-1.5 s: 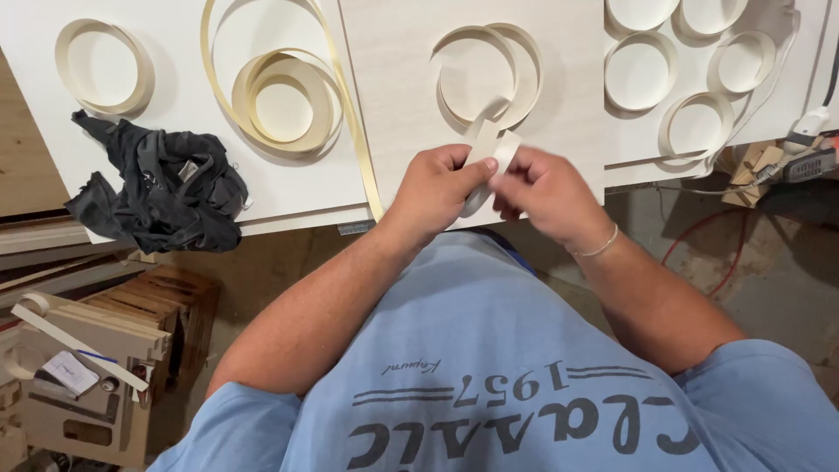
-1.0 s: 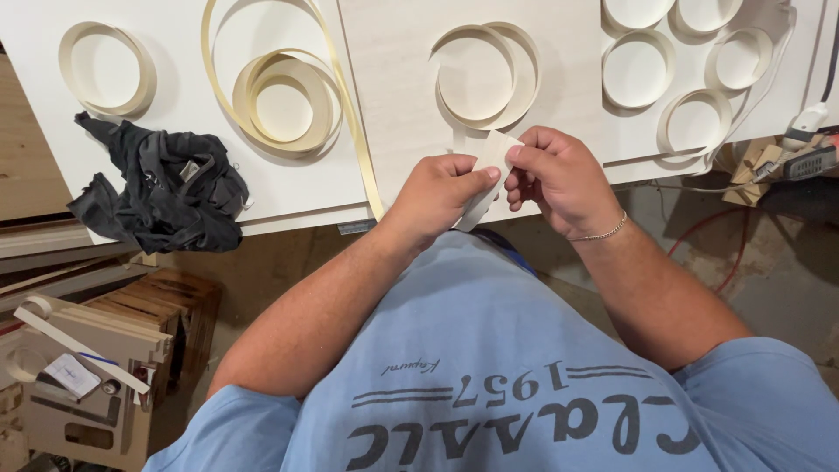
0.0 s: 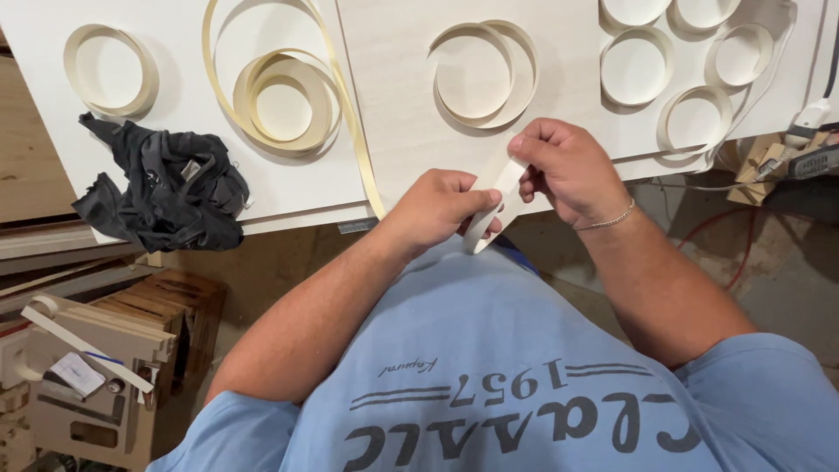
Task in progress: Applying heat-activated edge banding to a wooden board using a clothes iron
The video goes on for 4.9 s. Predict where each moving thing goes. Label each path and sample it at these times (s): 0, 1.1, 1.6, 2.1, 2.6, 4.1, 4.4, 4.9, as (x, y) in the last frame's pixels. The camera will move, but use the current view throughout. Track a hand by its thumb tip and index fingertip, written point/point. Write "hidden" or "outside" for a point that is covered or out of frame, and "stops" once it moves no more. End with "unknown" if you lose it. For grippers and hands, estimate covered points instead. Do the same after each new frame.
curled cream edge banding strip: (496, 190) (504, 181) (502, 176) (435, 204) (490, 139) (481, 85) (481, 85) hidden
left hand: (496, 201)/(492, 216) (495, 194)/(496, 207) (492, 192)/(491, 206) (349, 154)/(368, 156) (363, 190)/(377, 197) (431, 257)/(429, 261) (399, 231)/(395, 228) (388, 225)/(375, 230)
right hand: (512, 141)/(519, 151) (527, 135)/(535, 149) (518, 140)/(525, 146) (513, 208)/(496, 206) (560, 114)/(565, 83) (465, 229)/(467, 229) (542, 208)/(540, 210) (601, 183)/(605, 184)

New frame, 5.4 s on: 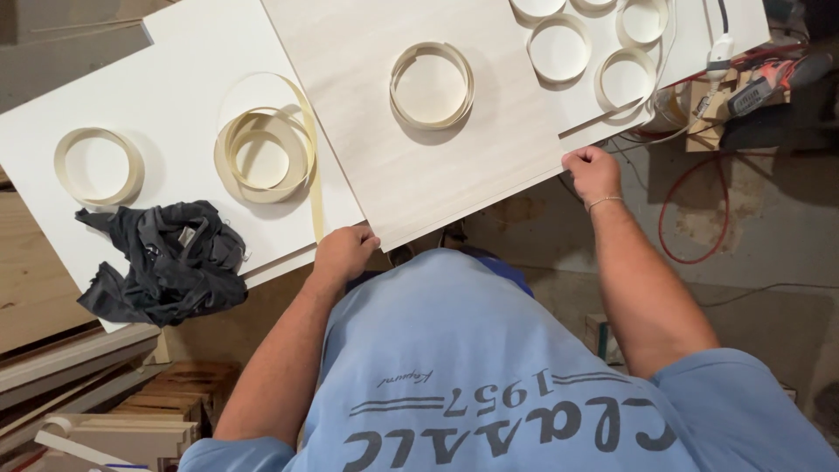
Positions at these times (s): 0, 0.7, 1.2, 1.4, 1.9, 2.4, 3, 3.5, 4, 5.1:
large roll of cream edge banding: (265, 155) (265, 156) (268, 157) (266, 155) (253, 163) (239, 171) (227, 177) (238, 174) (239, 171) hidden
left hand: (378, 242)/(373, 249) (380, 242)/(376, 250) (381, 243)/(372, 247) (381, 244)/(372, 248) (400, 252)/(403, 251) (350, 254)/(353, 256) (413, 250)/(414, 244) (403, 245)/(397, 251) (374, 241)/(377, 245) unknown
right hand: (566, 157)/(567, 158) (573, 155)/(573, 155) (575, 154)/(577, 154) (575, 152)/(578, 153) (412, 246)/(413, 241) (444, 224)/(442, 233) (438, 240)/(440, 248) (429, 233)/(441, 233) (464, 216)/(462, 212) unknown

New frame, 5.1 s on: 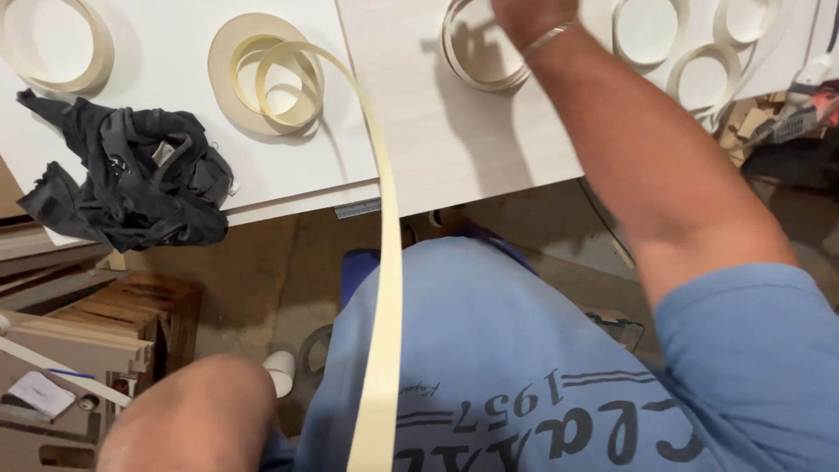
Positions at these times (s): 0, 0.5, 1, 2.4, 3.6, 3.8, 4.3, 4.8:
large roll of cream edge banding: hidden hidden hidden (261, 90) (270, 77) stops

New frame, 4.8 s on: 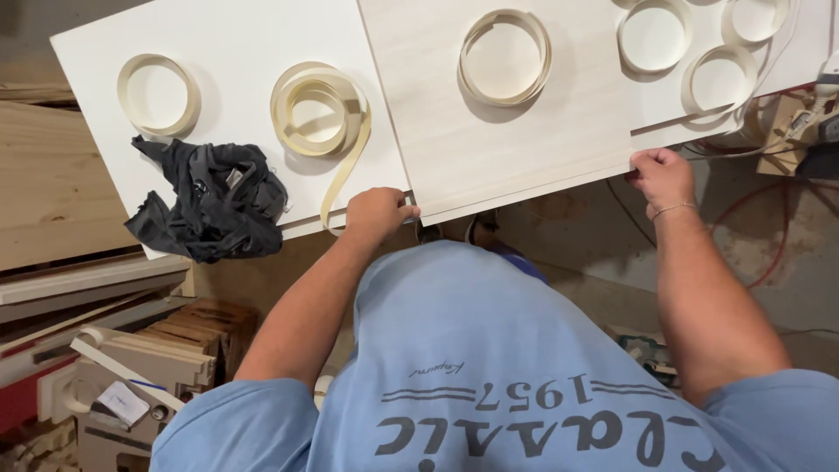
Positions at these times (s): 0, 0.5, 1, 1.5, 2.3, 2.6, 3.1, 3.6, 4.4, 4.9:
large roll of cream edge banding: (317, 110) (314, 109) (303, 116) (293, 114) (292, 105) (295, 99) (297, 106) (285, 117) (283, 122) (298, 122)
curved cream edge banding strip: hidden hidden hidden (451, 233) outside outside outside stops
left hand: (418, 211)/(397, 220) (425, 224)/(423, 225) (427, 209)/(424, 215) (431, 229)/(428, 233) (394, 216)/(395, 221) (393, 222)/(395, 218) (427, 204)/(428, 198) (447, 175)/(448, 168) (426, 226)/(419, 232) (428, 234)/(417, 226)
right hand: (634, 159)/(635, 159) (499, 192)/(502, 172) (436, 211)/(444, 219) (453, 219)/(469, 232) outside outside (431, 200)/(426, 191) (480, 233)/(475, 227) (478, 250)/(464, 246) (531, 194)/(525, 197)

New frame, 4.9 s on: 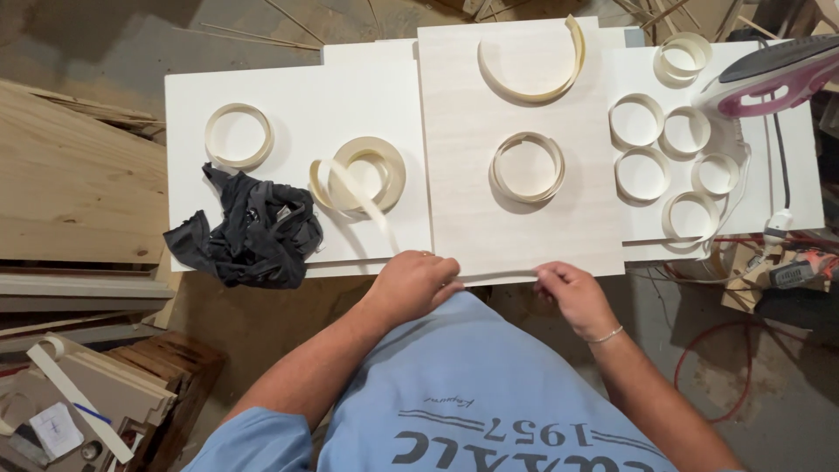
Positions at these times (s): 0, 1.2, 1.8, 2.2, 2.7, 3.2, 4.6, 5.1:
large roll of cream edge banding: (364, 177) (364, 175) (364, 177) (364, 178) (367, 174) (364, 171) (372, 157) (371, 157)
curved cream edge banding strip: hidden hidden hidden hidden hidden hidden (605, 119) (533, 109)
left hand: (457, 287)/(448, 278) (432, 266)/(427, 274) (436, 265)/(429, 270) (437, 266)/(424, 271) (439, 270)/(434, 273) (452, 292)/(452, 292) (421, 269)/(419, 283) (420, 268)/(418, 276)
right hand: (541, 274)/(535, 275) (615, 254)/(618, 255) (619, 255)/(621, 254) (619, 255)/(621, 257) (601, 247)/(617, 232) (458, 289)/(460, 298) (527, 117)/(517, 121) (471, 128)/(452, 115)

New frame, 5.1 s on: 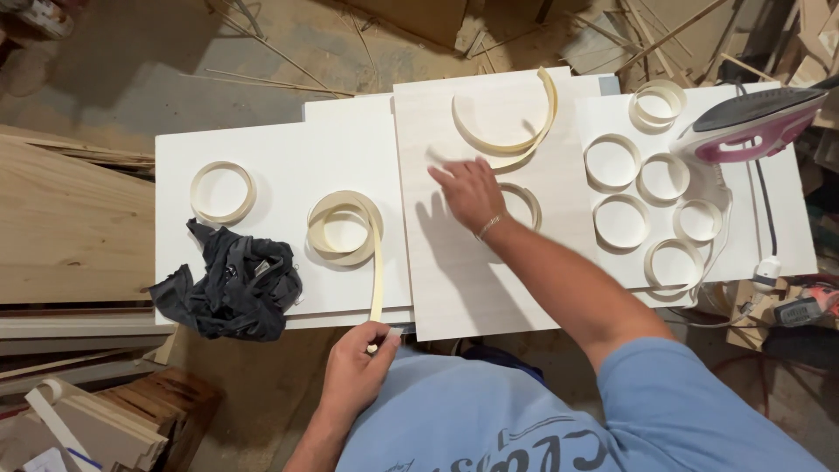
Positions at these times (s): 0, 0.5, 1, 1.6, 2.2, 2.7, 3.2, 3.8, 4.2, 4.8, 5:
large roll of cream edge banding: (345, 228) (347, 229) (349, 225) (348, 231) (322, 230) (325, 228) (327, 227) (329, 224) (331, 225) (335, 225) (338, 226)
curved cream edge banding strip: (514, 163) (509, 152) (510, 167) (530, 156) stops
left hand: (393, 338)/(392, 345) (409, 329)/(405, 333) (409, 330)/(407, 338) (381, 303)/(383, 296) (345, 286)/(347, 254) (303, 216)/(307, 207) (310, 211)/(315, 192) (313, 233)/(315, 215) (315, 235)/(320, 219) (319, 236)/(322, 220) (325, 232)/(328, 221)
right hand: (451, 185)/(432, 173) (529, 157)/(521, 145) (531, 168)/(533, 169) (437, 283)/(418, 263) (358, 245)/(362, 246) (359, 240)/(359, 224) (354, 216)/(362, 220) (353, 228)/(359, 227) (357, 219)/(358, 208) (364, 212)/(366, 210) (360, 226)/(366, 226)

